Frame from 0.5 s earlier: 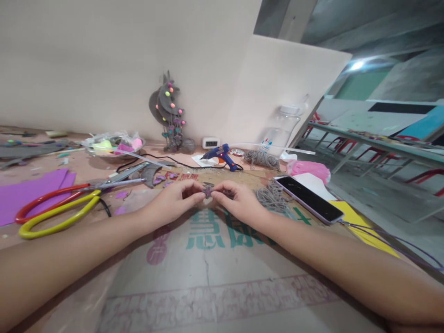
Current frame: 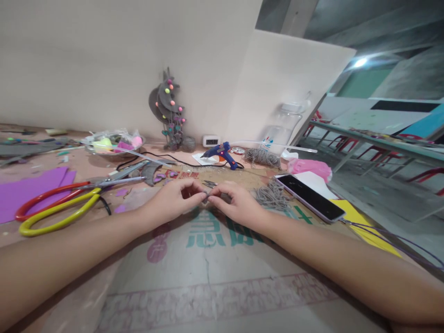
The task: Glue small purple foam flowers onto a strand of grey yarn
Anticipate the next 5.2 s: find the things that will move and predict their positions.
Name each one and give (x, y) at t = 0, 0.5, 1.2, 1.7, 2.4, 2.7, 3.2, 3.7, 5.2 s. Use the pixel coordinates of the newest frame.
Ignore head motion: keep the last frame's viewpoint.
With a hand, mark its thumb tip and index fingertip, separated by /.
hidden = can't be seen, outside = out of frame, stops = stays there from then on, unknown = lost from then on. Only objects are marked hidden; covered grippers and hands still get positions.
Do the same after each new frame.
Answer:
right hand: (210, 199)/(209, 201) (210, 199)/(209, 202) (214, 189)/(213, 197) (212, 193)/(209, 195) (212, 194)/(209, 198) (215, 188)/(210, 196) (212, 194)/(210, 195) stops

